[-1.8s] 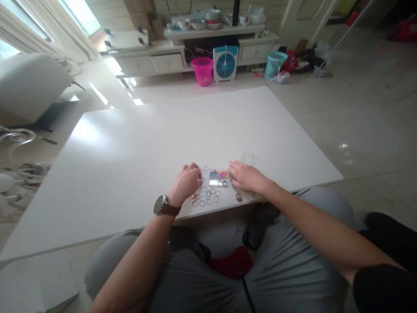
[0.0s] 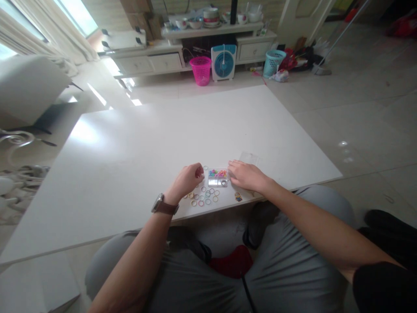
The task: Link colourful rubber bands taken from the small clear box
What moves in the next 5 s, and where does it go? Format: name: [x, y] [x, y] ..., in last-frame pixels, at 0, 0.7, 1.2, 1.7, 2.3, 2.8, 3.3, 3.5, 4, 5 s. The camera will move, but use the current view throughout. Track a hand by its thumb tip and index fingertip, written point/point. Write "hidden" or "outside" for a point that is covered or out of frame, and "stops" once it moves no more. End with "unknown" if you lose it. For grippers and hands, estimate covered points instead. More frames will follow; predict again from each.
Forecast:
pale rubber band: [203, 177] [214, 177] [215, 178] [217, 176] [221, 181] hidden hidden hidden hidden hidden
left hand: [202, 177]/[202, 176] [218, 180]/[216, 173] [219, 182]/[217, 174] [218, 179]/[215, 175] [213, 178]/[213, 175] [208, 177]/[210, 176] [204, 179]/[206, 181] [203, 185]/[205, 188] [201, 191]/[202, 192] [205, 193]/[205, 195]
right hand: [232, 177]/[229, 173] [217, 179]/[215, 178] [218, 180]/[215, 180] [221, 177]/[217, 178] [224, 180]/[222, 184] [225, 180]/[227, 183] [226, 180]/[226, 183] [225, 178]/[223, 180] [233, 172]/[231, 169] [230, 174]/[231, 172]

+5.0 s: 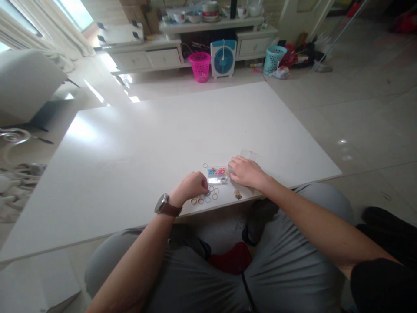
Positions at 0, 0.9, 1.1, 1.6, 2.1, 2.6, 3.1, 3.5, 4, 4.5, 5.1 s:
teal rubber band: [207, 192] hidden hidden hidden hidden hidden hidden [207, 193] [207, 193] [205, 189] [214, 174]
left hand: [205, 191]/[205, 193] [203, 194]/[203, 196] [203, 194]/[203, 196] [203, 194]/[203, 196] [203, 194]/[203, 197] [204, 194]/[204, 196] [203, 194]/[202, 196] [203, 194]/[202, 196] [203, 194]/[203, 196] [202, 188]/[202, 190] [217, 173]/[213, 173]
right hand: [230, 172]/[231, 170] [231, 173]/[232, 170] [231, 173]/[232, 171] [231, 173]/[232, 170] [231, 173]/[232, 171] [232, 173]/[231, 170] [231, 173]/[231, 170] [231, 173]/[231, 170] [232, 173]/[232, 171] [232, 171]/[231, 170] [213, 175]/[216, 175]

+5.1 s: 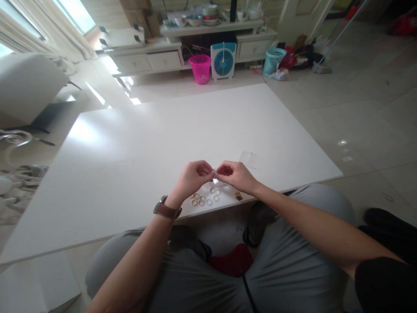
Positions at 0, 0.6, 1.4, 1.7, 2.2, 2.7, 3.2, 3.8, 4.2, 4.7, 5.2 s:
left hand: [217, 175]/[213, 174] [220, 174]/[214, 173] [210, 170]/[212, 169] [209, 169]/[211, 169] [203, 171]/[205, 171] [196, 183]/[199, 181] [185, 186]/[187, 181] [185, 188]/[186, 189] [187, 188]/[186, 187] [186, 190]/[187, 190] [186, 192]/[187, 190]
right hand: [213, 176]/[216, 176] [217, 174]/[219, 174] [224, 177]/[222, 178] [223, 175]/[221, 178] [228, 175]/[225, 169] [225, 184]/[219, 170] [230, 183]/[222, 171] stops

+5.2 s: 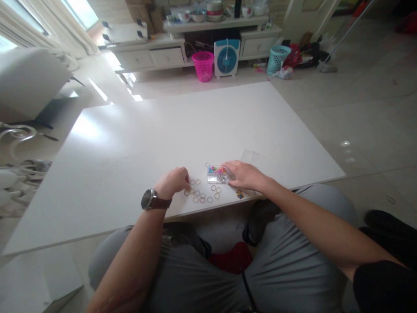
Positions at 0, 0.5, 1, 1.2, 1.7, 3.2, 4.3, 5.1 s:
light orange rubber band: hidden hidden hidden hidden [198, 181] [216, 173] [217, 171] [219, 175]
left hand: [186, 189]/[186, 188] [192, 180]/[191, 181] [191, 183]/[191, 182] [192, 184]/[192, 185] [195, 180]/[196, 181] [215, 174]/[215, 175] [217, 172]/[217, 173] [207, 166]/[210, 166]
right hand: [230, 181]/[222, 171] [229, 181]/[222, 170] [230, 181]/[222, 170] [230, 181]/[222, 170] [229, 181]/[222, 170] [213, 176]/[218, 173] [213, 174]/[217, 173] [221, 174]/[220, 179]

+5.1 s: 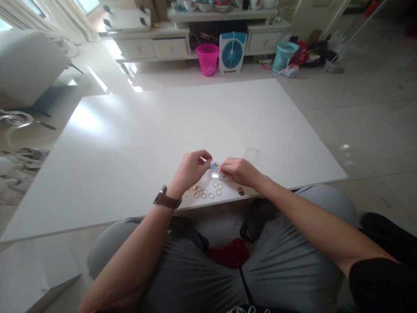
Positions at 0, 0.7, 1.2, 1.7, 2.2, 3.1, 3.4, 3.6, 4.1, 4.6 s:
yellow rubber band: hidden hidden hidden hidden hidden [204, 162] [214, 162] [220, 165] [222, 166] [223, 172]
left hand: [209, 162]/[213, 162] [209, 162]/[213, 161] [210, 162]/[213, 162] [207, 163]/[210, 164] [204, 170]/[207, 172] [200, 166]/[204, 169] [211, 162]/[213, 165] [217, 165]/[219, 167] [221, 166]/[221, 167] [212, 163]/[216, 162]
right hand: [223, 171]/[222, 176] [226, 175]/[222, 180] [224, 175]/[222, 177] [225, 171]/[222, 172] [226, 182]/[222, 178] [229, 178]/[222, 163] [225, 169]/[223, 165] [223, 166]/[221, 166] [223, 168]/[223, 170] [224, 174]/[226, 176]

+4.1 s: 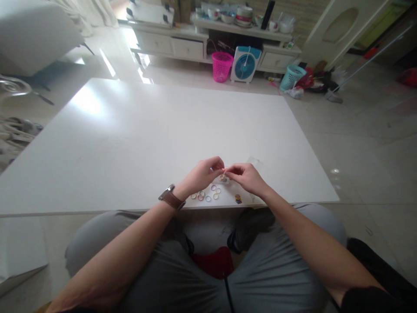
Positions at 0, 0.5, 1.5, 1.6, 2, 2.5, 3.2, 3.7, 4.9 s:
yellow rubber band: [218, 190] [218, 190] [219, 190] [219, 190] [224, 182] [226, 174] [226, 178] [222, 180] hidden
left hand: [223, 170]/[223, 171] [214, 166]/[218, 166] [213, 171]/[215, 174] [213, 171]/[215, 174] [216, 175]/[220, 176] [223, 174]/[224, 177] [218, 170]/[221, 172] [214, 170]/[219, 171] [210, 178]/[217, 167]
right hand: [224, 173]/[223, 175] [224, 179]/[225, 182] [221, 192]/[224, 195] [221, 192]/[224, 195] [227, 187]/[227, 189] [226, 176]/[229, 178] [227, 177]/[228, 180] [224, 181]/[226, 183] [226, 183]/[226, 167]

